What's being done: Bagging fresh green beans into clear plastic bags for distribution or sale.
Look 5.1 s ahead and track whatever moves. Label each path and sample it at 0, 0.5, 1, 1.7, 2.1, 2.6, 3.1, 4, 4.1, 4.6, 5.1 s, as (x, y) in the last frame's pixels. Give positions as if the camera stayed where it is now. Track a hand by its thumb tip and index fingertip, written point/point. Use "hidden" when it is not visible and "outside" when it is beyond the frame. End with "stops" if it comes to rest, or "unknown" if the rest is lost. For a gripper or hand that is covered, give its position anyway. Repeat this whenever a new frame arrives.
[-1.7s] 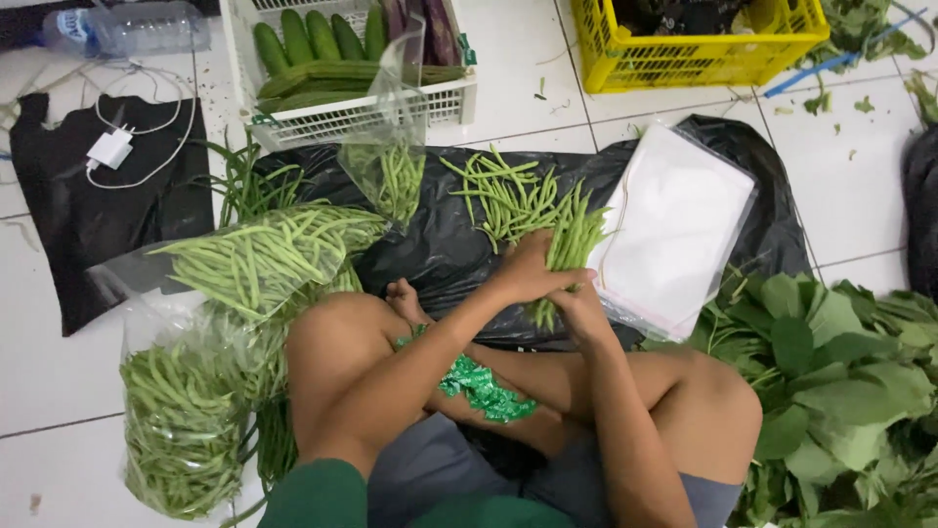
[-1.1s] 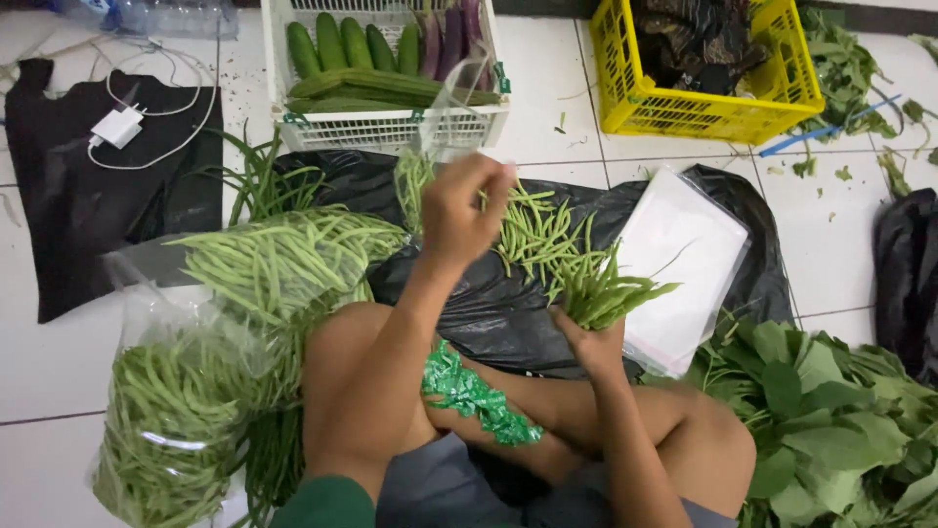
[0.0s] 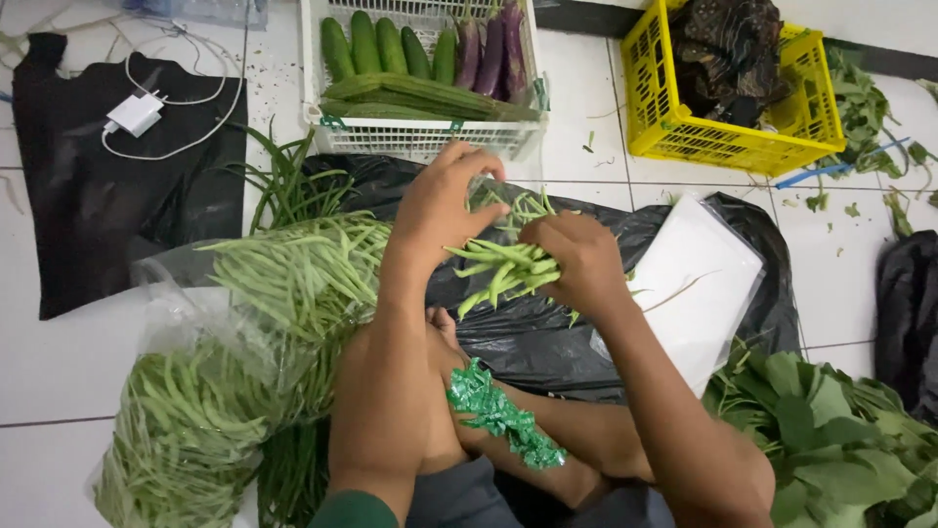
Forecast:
bunch of green beans: (520, 270) (547, 330) (601, 303) (585, 272) (660, 267) (562, 261) (621, 270) (583, 314) (566, 314) (581, 319) (555, 333)
clear plastic bag with green beans: (491, 198) (529, 245) (539, 277) (526, 264) (541, 261) (522, 270) (547, 256) (542, 251) (542, 256) (547, 275) (543, 281)
left hand: (501, 204)/(500, 185) (494, 226)/(525, 223) (521, 260)/(568, 205) (521, 261)/(543, 220) (509, 262)/(538, 239) (515, 268)/(537, 237) (518, 269)/(556, 234) (520, 277)/(575, 223) (519, 277)/(576, 223) (512, 282)/(580, 238) (516, 280)/(587, 224)
right hand: (511, 257)/(518, 237) (538, 330)/(549, 322) (579, 352)/(588, 330) (542, 299)/(550, 305) (599, 277)/(620, 279) (538, 274)/(534, 275) (569, 287)/(592, 298) (566, 358)/(607, 312) (561, 369)/(588, 313) (569, 290)/(563, 301) (529, 316)/(544, 276)

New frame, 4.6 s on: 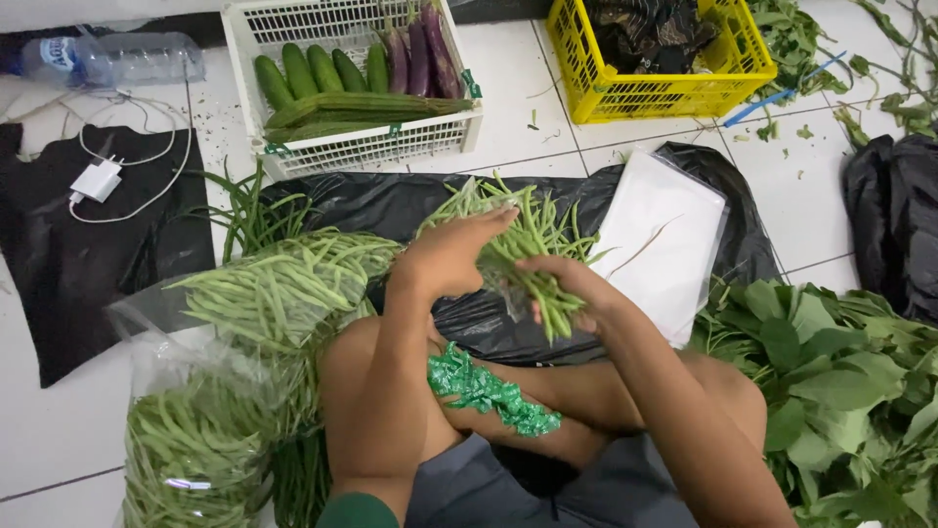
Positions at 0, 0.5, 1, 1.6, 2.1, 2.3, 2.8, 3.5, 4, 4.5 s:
bunch of green beans: (536, 286) (515, 304) (497, 261) hidden hidden hidden hidden hidden hidden hidden
clear plastic bag with green beans: (488, 249) (486, 256) (483, 251) (480, 262) (471, 247) (469, 257) (626, 408) outside (496, 396) (435, 319)
left hand: (457, 263)/(514, 209) (462, 260)/(517, 195) (462, 267)/(512, 205) (444, 255)/(480, 189) (426, 249)/(472, 194) (407, 211)/(413, 203) (507, 336)/(493, 366) (545, 522)/outside (413, 411)/(408, 435) (408, 324)/(402, 370)
right hand: (518, 261)/(518, 273) (483, 292)/(498, 255) (488, 225)/(492, 234) (508, 231)/(489, 205) (512, 204)/(518, 231) (528, 214)/(531, 244) (749, 341)/(739, 386) outside (626, 323)/(636, 338) (469, 395)/(482, 371)

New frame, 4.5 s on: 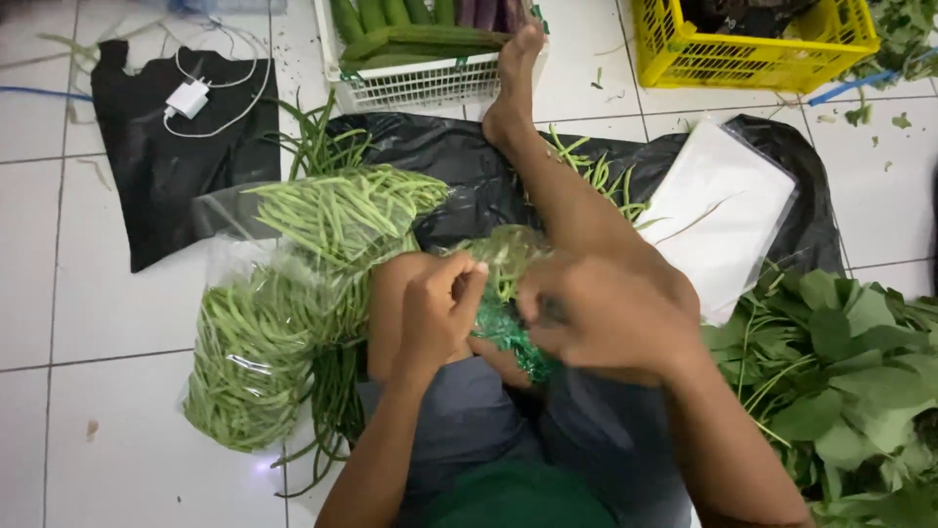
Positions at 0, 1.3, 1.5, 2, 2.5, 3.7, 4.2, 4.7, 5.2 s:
clear plastic bag with green beans: (506, 261) (509, 269) (500, 265) (493, 270) (496, 273) (493, 275) (506, 278) (529, 290) (485, 232)
left hand: (481, 263)/(470, 303) (478, 267)/(461, 306) (482, 273)/(467, 309) (479, 276)/(459, 316) (476, 275)/(461, 311) (479, 281)/(467, 306) (475, 283)/(463, 313) (501, 281)/(494, 307) (395, 187)/(404, 200)
right hand: (529, 335)/(543, 318) (461, 287)/(460, 263) (463, 282)/(464, 259) (490, 262)/(497, 267) (496, 292)/(487, 250) (512, 292)/(506, 289) (529, 313)/(499, 278) (609, 378)/(621, 343) (662, 409)/(668, 382)

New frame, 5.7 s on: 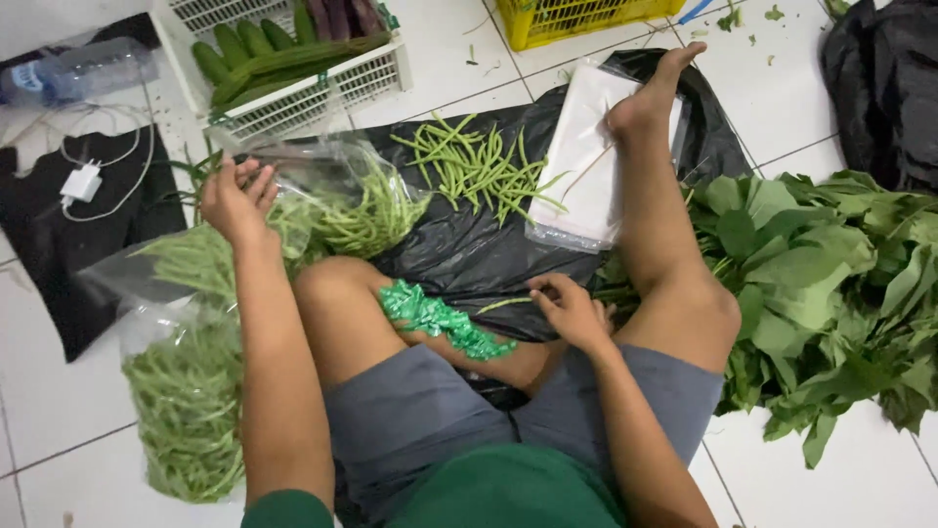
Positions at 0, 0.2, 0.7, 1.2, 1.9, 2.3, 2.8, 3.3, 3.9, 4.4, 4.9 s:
bunch of green beans: (473, 164) (473, 164) (473, 164) (459, 158) (478, 171) (491, 190) (503, 205) (518, 208) (511, 215) (511, 215) (511, 206)
single green bean: (504, 304) (504, 304) (504, 304) (504, 304) (504, 304) (504, 304) (504, 304) (504, 304) (496, 304) (533, 251) hidden
left hand: (226, 164)/(240, 169) (276, 166)/(277, 170) (458, 172)/(447, 159) (452, 176)/(421, 167) (446, 183)/(449, 194) (452, 164)/(447, 182) (481, 191)/(448, 182) (507, 226)/(498, 200) (461, 216)/(440, 212) (465, 219)/(455, 210) (518, 228)/(489, 211)
right hand: (538, 295)/(532, 288) (530, 294)/(525, 285) (526, 286)/(524, 282) (491, 180)/(502, 166) (444, 169)/(457, 148) (474, 189)/(491, 167) (557, 273)/(560, 268) (535, 240)/(543, 236) (515, 307)/(509, 298) (543, 255)/(543, 253) (520, 240)/(530, 228)

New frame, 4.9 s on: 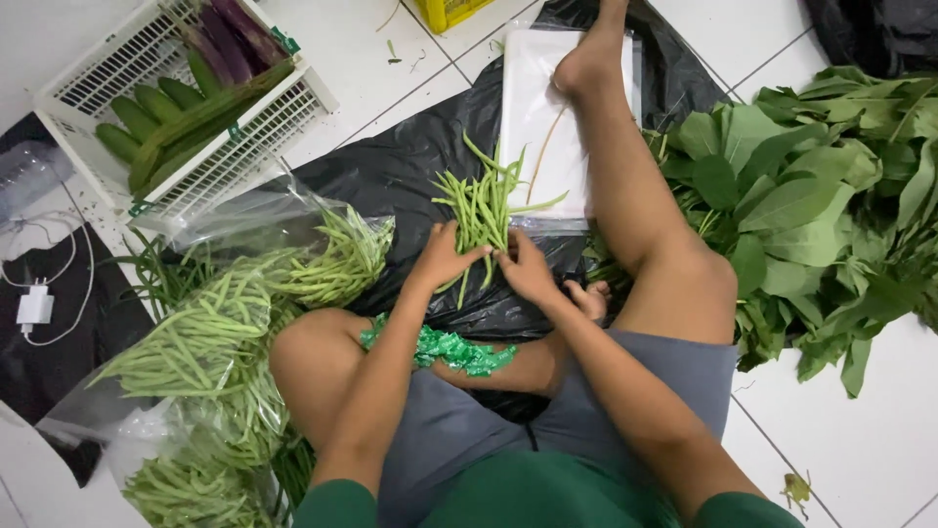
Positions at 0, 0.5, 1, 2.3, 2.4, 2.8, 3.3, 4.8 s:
clear plastic bag with green beans: (305, 242) (305, 242) (305, 242) (305, 242) (305, 242) (305, 242) (317, 242) (329, 244)
bunch of green beans: (478, 217) (471, 223) (467, 228) (510, 260) (514, 252) (513, 224) (383, 201) (277, 156)
left hand: (489, 243)/(456, 225) (497, 238)/(468, 236) (479, 239)/(465, 235) (150, 187)/(162, 185) (183, 208)/(193, 230) (240, 256)/(246, 255) (236, 253)/(236, 241) (261, 298)/(240, 227)
right hand: (495, 253)/(504, 235) (477, 270)/(478, 245) (516, 235)/(511, 236) (499, 252)/(498, 238) (493, 250)/(508, 236) (487, 213)/(504, 173) (357, 176)/(364, 120) (228, 162)/(256, 134)

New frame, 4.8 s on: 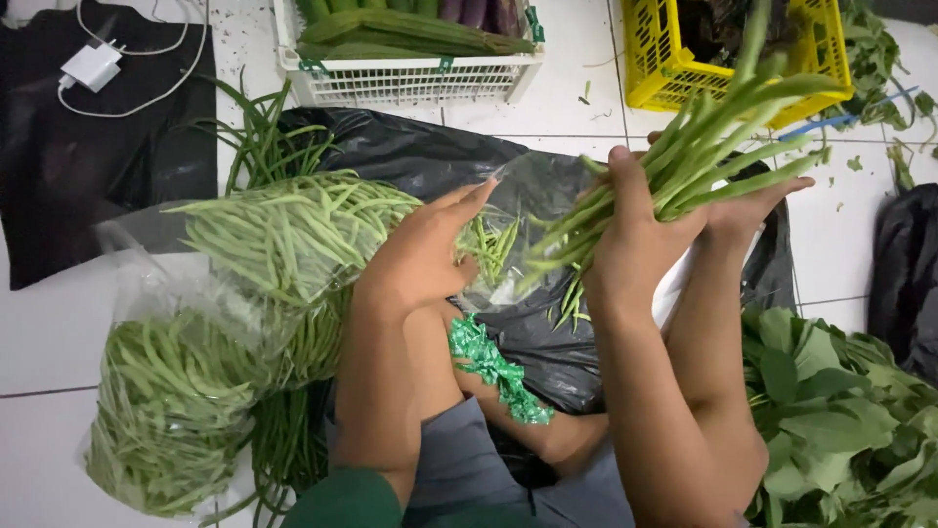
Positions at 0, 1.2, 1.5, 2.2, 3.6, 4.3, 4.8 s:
clear plastic bag with green beans: (506, 232) (483, 254) (477, 257) (472, 237) (510, 239) (516, 239) (551, 250)
bunch of green beans: (667, 176) (490, 218) (478, 216) (474, 225) (512, 235) (513, 239) (547, 247)
left hand: (469, 257)/(494, 178) (471, 249)/(499, 183) (470, 246)/(485, 168) (461, 236)/(491, 170) (460, 248)/(504, 178) (450, 218)/(494, 173) (481, 175)/(522, 157)
right hand: (625, 148)/(659, 142) (502, 247)/(499, 192) (488, 242)/(489, 181) (471, 261)/(489, 201) (597, 257)/(609, 266) (608, 245)/(621, 266) (673, 261)/(656, 275)

